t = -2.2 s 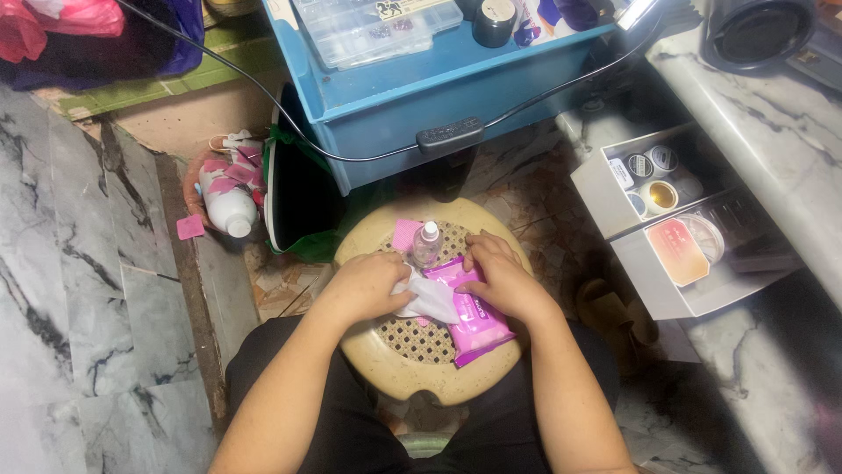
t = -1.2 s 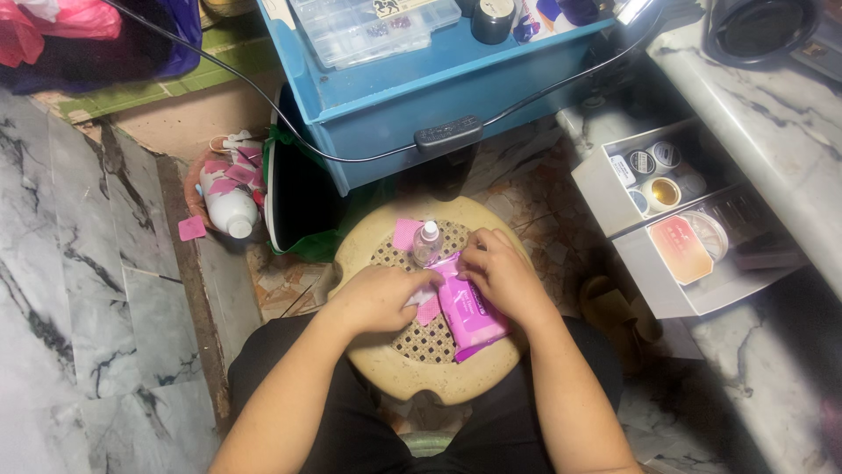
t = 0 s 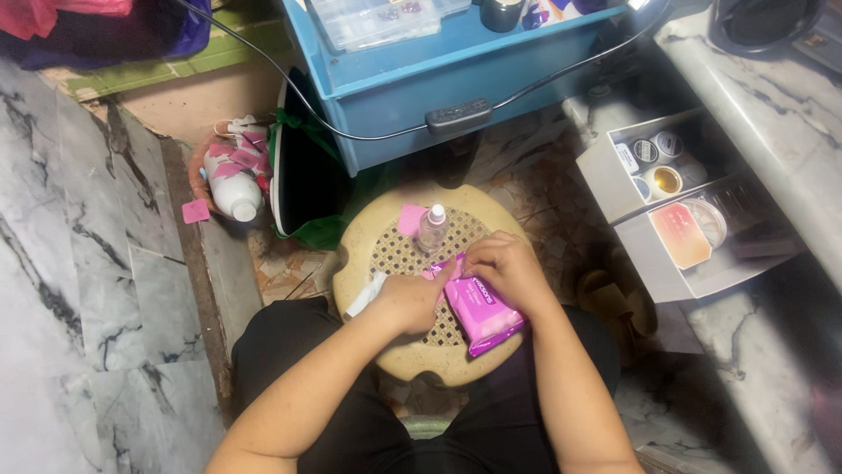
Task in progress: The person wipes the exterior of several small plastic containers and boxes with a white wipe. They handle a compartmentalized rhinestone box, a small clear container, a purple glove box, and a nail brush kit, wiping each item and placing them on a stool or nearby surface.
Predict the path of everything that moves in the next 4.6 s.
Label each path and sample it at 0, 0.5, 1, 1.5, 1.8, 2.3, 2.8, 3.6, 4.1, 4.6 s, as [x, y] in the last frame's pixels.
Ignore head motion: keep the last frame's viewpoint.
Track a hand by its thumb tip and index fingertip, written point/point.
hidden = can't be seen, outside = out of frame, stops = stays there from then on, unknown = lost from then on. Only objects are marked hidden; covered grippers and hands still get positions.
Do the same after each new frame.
pink wet wipes pack: [476, 304] [469, 287] [467, 293] [470, 294] [467, 293] [474, 297] [528, 313] [736, 315] [767, 344] [767, 344]
white wipe: [367, 295] [360, 298] [375, 306] [375, 306] [375, 306] [375, 306] [457, 299] [575, 297] [565, 329] [528, 244]
left hand: [423, 312]/[451, 259] [428, 293]/[436, 249] [427, 323]/[444, 278] [431, 331]/[463, 283] [434, 330]/[469, 288] [437, 324]/[467, 278] [453, 322]/[479, 254] [560, 295]/[584, 276] [556, 329]/[581, 316] [425, 233]/[419, 197]
right hand: [469, 271]/[469, 266] [485, 272]/[484, 268] [478, 282]/[477, 278] [464, 260]/[467, 255] [471, 246]/[472, 234] [472, 264]/[481, 236] [541, 273]/[528, 260] [766, 348]/[763, 383] [583, 377]/[617, 329] [564, 220]/[543, 203]

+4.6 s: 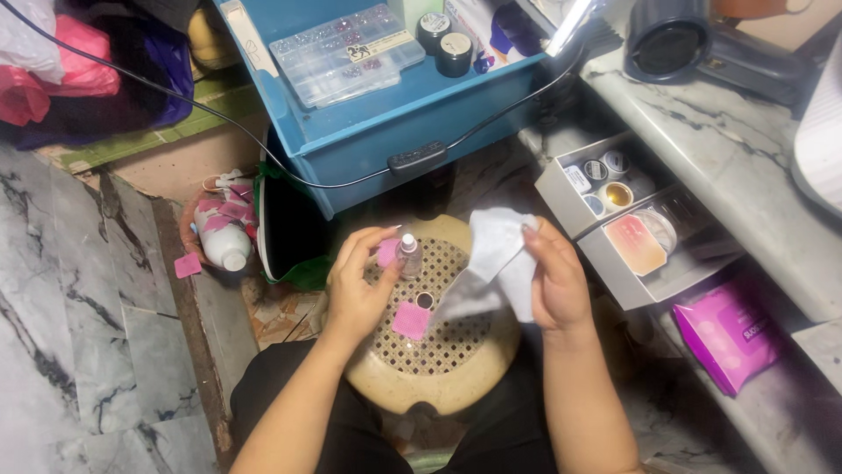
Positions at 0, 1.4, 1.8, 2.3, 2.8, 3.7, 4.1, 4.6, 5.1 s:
white wipe: [497, 263] [511, 275] [517, 275] [514, 272] [515, 267] [556, 299] [507, 247] [528, 282] [411, 302]
clear compartment rhinestone box: [347, 54] [347, 54] [368, 62] outside [433, 196] [466, 296] [431, 295] [427, 311] [439, 311]
left hand: [401, 262]/[392, 230] [354, 154]/[370, 78] [357, 127]/[367, 72] [326, 64]/[334, 52] [356, 275]/[370, 256] [417, 285]/[391, 225] [377, 314]/[399, 295] [387, 325]/[405, 306] [394, 343]/[399, 312]
right hand: [529, 237]/[508, 223] [546, 256]/[517, 240] [550, 259]/[519, 239] [555, 256]/[522, 237] [572, 245]/[516, 215] [528, 255]/[514, 233] [506, 250]/[493, 234] [550, 314]/[538, 297] [388, 357]/[388, 318]

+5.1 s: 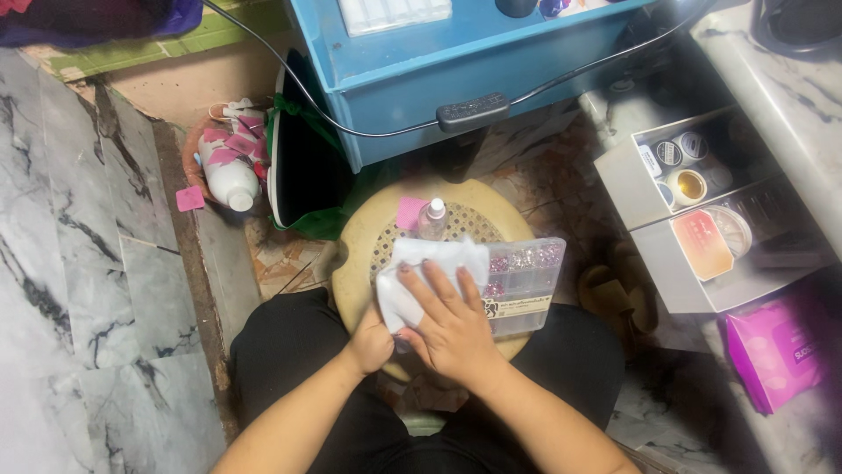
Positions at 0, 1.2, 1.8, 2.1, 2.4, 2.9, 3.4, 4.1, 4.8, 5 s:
white wipe: [429, 274] [446, 262] [457, 259] [494, 244] [522, 246] [541, 273] [454, 322] [541, 262] [532, 281] [525, 278]
clear compartment rhinestone box: [474, 290] [460, 288] [441, 270] [422, 263] [431, 274] [456, 320] [481, 345] [439, 304] [440, 343] [440, 341]
left hand: [402, 314]/[410, 283] [373, 288]/[402, 268] [362, 282]/[387, 262] [339, 279]/[364, 255] [344, 278]/[370, 255] [382, 313]/[406, 290] [429, 339]/[430, 330] [344, 300]/[369, 271] [314, 300]/[405, 278] [414, 331]/[435, 295]
right hand: [400, 330]/[404, 288] [406, 329]/[424, 277] [404, 342]/[422, 293] [432, 310]/[455, 268] [499, 269]/[500, 242] [531, 290]/[525, 263] [459, 327]/[440, 303] [532, 290]/[536, 256] [525, 284]/[522, 272] [520, 273]/[515, 265]

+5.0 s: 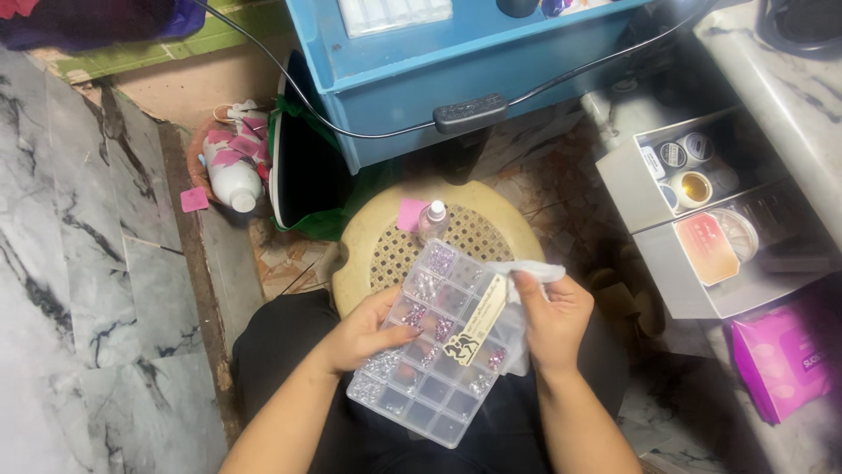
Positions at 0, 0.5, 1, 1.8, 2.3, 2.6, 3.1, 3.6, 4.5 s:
white wipe: [525, 279] [486, 298] [506, 273] [547, 249] [529, 299] [532, 298] [535, 297] [544, 252] [428, 292]
clear compartment rhinestone box: [437, 342] [390, 281] [429, 292] [434, 291] [428, 313] [427, 315] [423, 315] [426, 273] [461, 297]
left hand: [411, 332]/[434, 295] [355, 293]/[358, 252] [397, 316]/[400, 274] [366, 302]/[383, 276] [328, 301]/[365, 290] [312, 310]/[365, 291] [281, 316]/[367, 293] [325, 285]/[373, 277] [389, 310]/[399, 281]
right hand: [520, 273]/[515, 266] [485, 339]/[475, 311] [488, 299]/[482, 263] [564, 278]/[543, 243] [528, 319]/[498, 293] [531, 323]/[500, 295] [534, 321]/[503, 288] [543, 280]/[530, 255] [398, 343]/[395, 300]

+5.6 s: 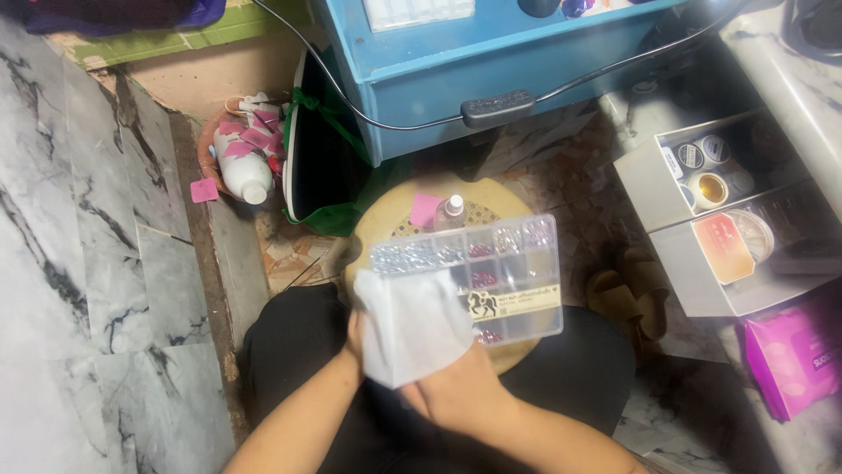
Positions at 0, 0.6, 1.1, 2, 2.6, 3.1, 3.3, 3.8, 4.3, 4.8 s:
white wipe: [412, 323] [487, 301] [508, 269] [494, 262] [523, 257] [556, 273] [584, 266] [578, 270] [575, 241] [596, 245]
clear compartment rhinestone box: [466, 290] [434, 256] [441, 264] [507, 369] [489, 339] [464, 296] [479, 294] [475, 291] [486, 287] [492, 265]
left hand: [372, 279]/[414, 279] [337, 262]/[382, 243] [345, 262]/[393, 257] [417, 294]/[454, 303] [396, 285]/[432, 297] [371, 290]/[416, 299] [373, 292]/[420, 291] [376, 282]/[412, 284] [412, 296]/[435, 272] [443, 322]/[453, 307]
right hand: [398, 379]/[391, 332] [447, 326]/[452, 295] [494, 299]/[491, 264] [565, 301]/[515, 269] [569, 277]/[524, 249] [566, 300]/[530, 266] [588, 284]/[543, 257] [585, 282]/[541, 254] [563, 266]/[537, 246] [574, 268]/[553, 243]

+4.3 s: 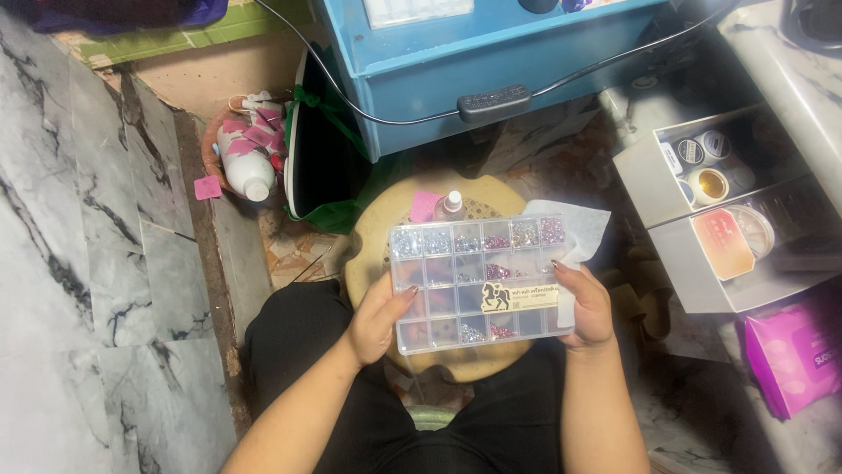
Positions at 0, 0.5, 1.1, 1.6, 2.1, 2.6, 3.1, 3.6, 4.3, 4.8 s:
white wipe: [574, 240] [594, 243] [600, 243] [616, 246] [609, 249] [595, 260] [595, 261] [570, 249] [569, 294] [552, 290]
clear compartment rhinestone box: [483, 284] [488, 263] [494, 265] [504, 264] [495, 277] [481, 298] [481, 299] [474, 289] [499, 306] [497, 308]
left hand: [407, 293]/[431, 269] [438, 320]/[449, 304] [437, 336]/[438, 301] [378, 312]/[427, 283] [406, 314]/[423, 293] [399, 305]/[414, 288] [399, 309]/[413, 292] [400, 283]/[417, 258] [393, 292]/[403, 249] [416, 296]/[427, 274]
right hand: [561, 265]/[535, 244] [572, 266]/[551, 241] [580, 267]/[561, 239] [590, 271]/[572, 237] [577, 281]/[569, 241] [563, 291]/[563, 248] [562, 291]/[562, 247] [549, 279]/[535, 248] [575, 280]/[527, 255] [562, 261]/[529, 252]

